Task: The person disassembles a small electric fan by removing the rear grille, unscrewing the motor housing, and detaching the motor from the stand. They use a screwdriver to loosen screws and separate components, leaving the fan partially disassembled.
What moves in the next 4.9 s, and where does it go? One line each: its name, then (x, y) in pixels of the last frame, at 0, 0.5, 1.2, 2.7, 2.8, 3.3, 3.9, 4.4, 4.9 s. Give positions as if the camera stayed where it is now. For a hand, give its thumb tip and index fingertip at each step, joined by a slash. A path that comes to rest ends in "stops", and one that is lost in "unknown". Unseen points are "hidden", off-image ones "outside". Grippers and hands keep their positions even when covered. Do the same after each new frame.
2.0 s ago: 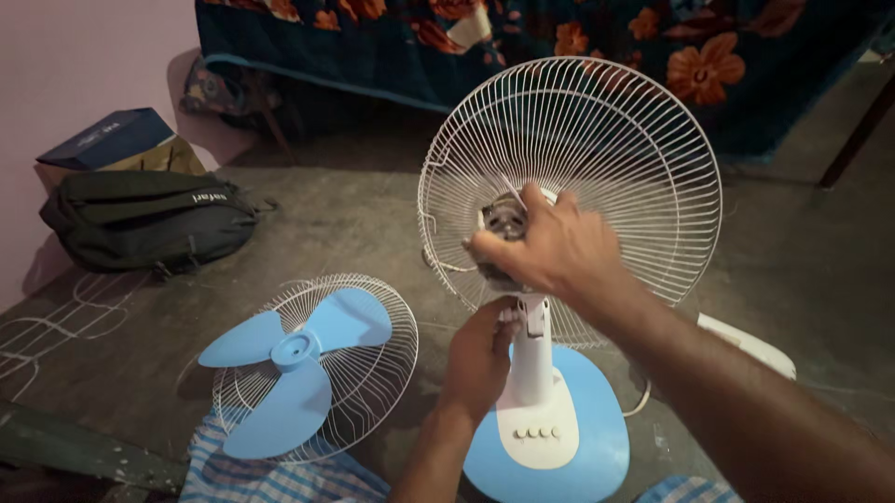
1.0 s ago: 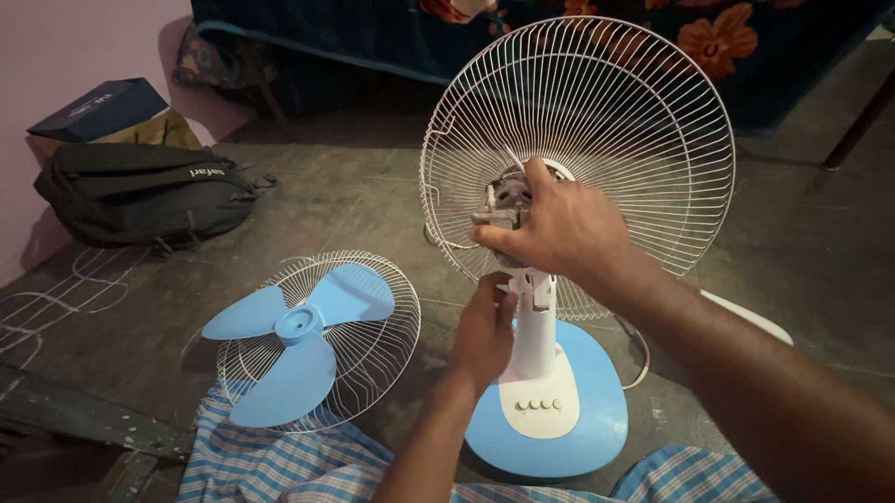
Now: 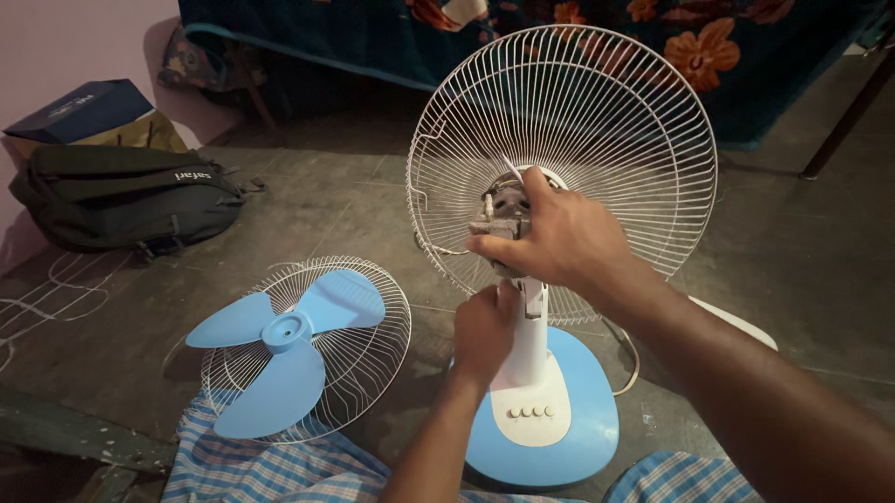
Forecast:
fan motor with attached wire grille: (534, 193) (537, 187) (523, 181) (522, 201) (518, 205) (513, 202) (521, 182) (588, 218) (576, 231)
blue and white fan stand: (529, 388) (529, 388) (529, 388) (529, 388) (529, 388) (529, 388) (536, 395) (527, 382) (506, 373)
small white knob bolt: hidden hidden hidden (641, 394) (654, 392) (677, 413) stops
green-handled screwdriver: (513, 170) (515, 166) (513, 155) (520, 174) (517, 179) (515, 177) (520, 135) (640, 241) (622, 251)
left hand: (509, 279)/(514, 309) (510, 270)/(530, 300) (508, 281)/(523, 299) (659, 406)/(628, 431) (671, 401)/(647, 409) (628, 387)/(613, 380) (551, 334)/(508, 311) (548, 330)/(513, 293) (534, 322)/(504, 287)
right hand: (473, 244)/(531, 193) (476, 240)/(531, 195) (474, 236)/(528, 189) (482, 254)/(535, 199) (480, 251)/(535, 196) (477, 255)/(530, 204) (481, 233)/(533, 178) (570, 180)/(606, 189) (567, 182)/(598, 205)

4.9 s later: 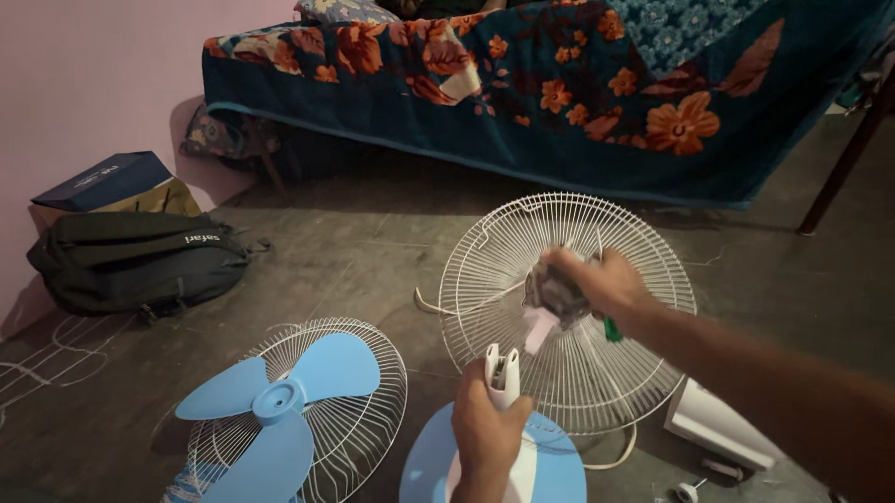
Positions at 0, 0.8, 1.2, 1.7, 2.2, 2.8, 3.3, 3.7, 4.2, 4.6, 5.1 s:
fan motor with attached wire grille: (565, 300) (529, 230) (531, 248) (580, 318) (603, 347) (564, 354) (567, 384) stops
blue and white fan stand: (498, 454) (442, 435) (472, 434) (456, 422) (426, 360) (365, 347) (362, 364) (367, 377) (378, 434) (390, 436) (390, 436)
green-handled screwdriver: (610, 321) (578, 224) (577, 264) (628, 310) (637, 333) (591, 357) (632, 433) (757, 439) (746, 423) (731, 426) (736, 422)
left hand: (527, 396)/(496, 358) (485, 378)/(482, 327) (501, 389)/(483, 336) (525, 356)/(509, 312) (521, 366)/(519, 360) (466, 349)/(467, 349) (457, 368)/(457, 370) (480, 379)/(472, 337) (468, 435)/(454, 360) (505, 435)/(468, 358) (554, 478)/(523, 394)
right hand: (552, 256)/(584, 274) (487, 182)/(539, 186) (504, 216)/(541, 219) (583, 252)/(585, 285) (591, 287)/(589, 310) (570, 289)/(564, 322) (578, 376)/(614, 383) (704, 419)/(718, 420) (710, 431)/(739, 412) (723, 441)/(728, 411) (721, 434)/(741, 409)

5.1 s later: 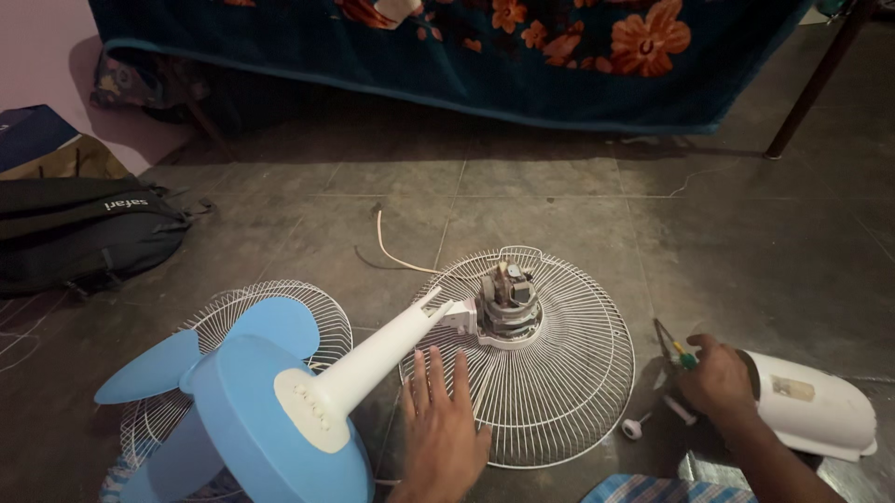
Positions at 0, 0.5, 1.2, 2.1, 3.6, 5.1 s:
blue and white fan stand: (316, 402) (316, 402) (316, 402) (316, 402) (316, 402) (299, 379)
green-handled screwdriver: (684, 355) (676, 360) (673, 358) outside outside outside
left hand: (488, 432)/(455, 348) (497, 454)/(463, 372) (498, 453)/(458, 375) (499, 456)/(463, 380) (496, 458)/(457, 380) (362, 366)/(365, 339)
right hand: (671, 366)/(692, 339) (647, 403)/(661, 376) (670, 374)/(675, 365) outside (679, 347)/(718, 309) (559, 424)/(605, 339)

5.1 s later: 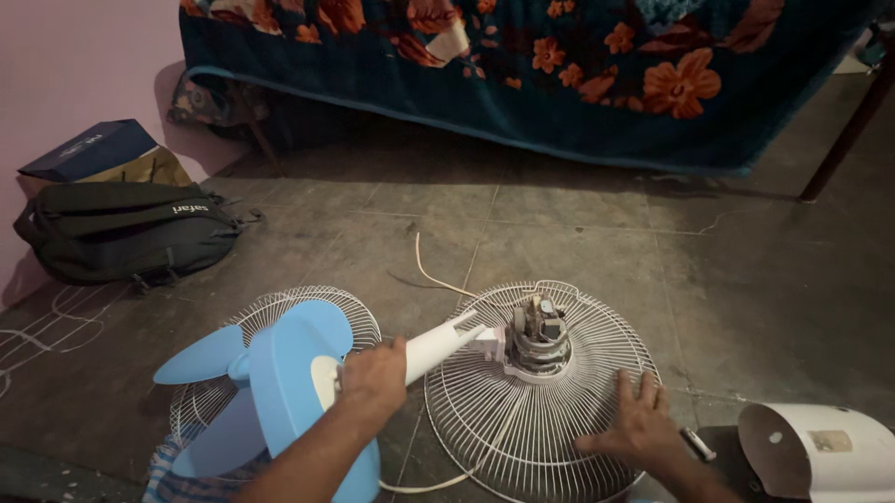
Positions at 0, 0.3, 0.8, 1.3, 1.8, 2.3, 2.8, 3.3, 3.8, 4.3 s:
blue and white fan stand: (336, 384) (316, 337) (305, 383) (296, 401) (302, 399) (310, 403) stops
white plastic motor cover: (819, 453) (819, 453) (819, 453) (819, 453) (819, 453) (819, 453) (819, 453) (819, 453) (793, 437) (772, 387)
left hand: (394, 377)/(398, 352) (377, 344)/(381, 335) (359, 386)/(367, 365) (354, 417)/(364, 374) (362, 413)/(366, 375) (412, 423)/(398, 352) (508, 426)/(489, 356) (592, 493)/(570, 411) (585, 498)/(556, 417) (586, 496)/(556, 418)
right hand: (578, 451)/(626, 372) (582, 469)/(621, 377) (582, 474)/(620, 381) (589, 474)/(621, 381) (586, 479)/(612, 384) (586, 474)/(610, 387) (680, 383)/(710, 355) (809, 403)/outside (783, 416)/(863, 439) (736, 394)/(849, 372)

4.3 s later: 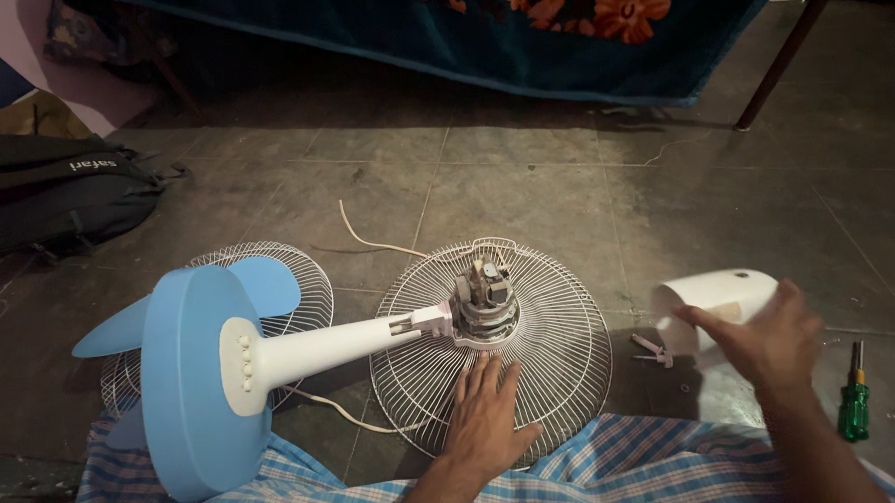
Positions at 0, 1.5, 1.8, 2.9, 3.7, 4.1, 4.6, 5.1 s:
green-handled screwdriver: (854, 398) (854, 398) (854, 398) (854, 398) (676, 332) (583, 298) (496, 310) (485, 301)
white plastic motor cover: (717, 310) (540, 363) (540, 365) (514, 377) (496, 395) stops
left hand: (539, 430)/(510, 359) (558, 419)/(493, 338) (557, 415)/(490, 342) (516, 438)/(473, 354) (455, 352)/(421, 285) (439, 356)/(402, 298) (440, 363)/(401, 302) (440, 365)/(402, 303)
right hand: (683, 321)/(787, 292) (546, 397)/(591, 317) (560, 393)/(592, 322) (874, 429)/outside (766, 356)/(772, 358) (592, 317)/(595, 301) (507, 322)/(506, 292) (501, 318)/(499, 288)

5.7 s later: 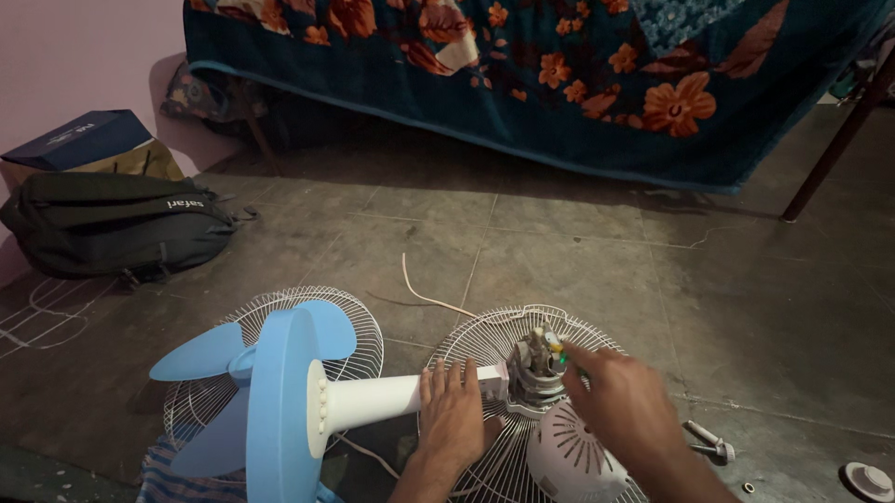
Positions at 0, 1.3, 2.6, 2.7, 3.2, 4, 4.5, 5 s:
green-handled screwdriver: (562, 358) (564, 403) (595, 397) (614, 388) (625, 372) (655, 364) (631, 380) (635, 380)
left hand: (500, 424)/(463, 358) (492, 401)/(473, 370) (470, 422)/(446, 368) (471, 423)/(446, 369) (475, 425)/(446, 370) stops
right hand: (566, 373)/(562, 345) (559, 416)/(549, 373) (583, 415)/(580, 375) (607, 404)/(604, 372) (634, 376)/(623, 361) (657, 374)/(660, 365) (638, 384)/(635, 373) (642, 389)/(643, 381)

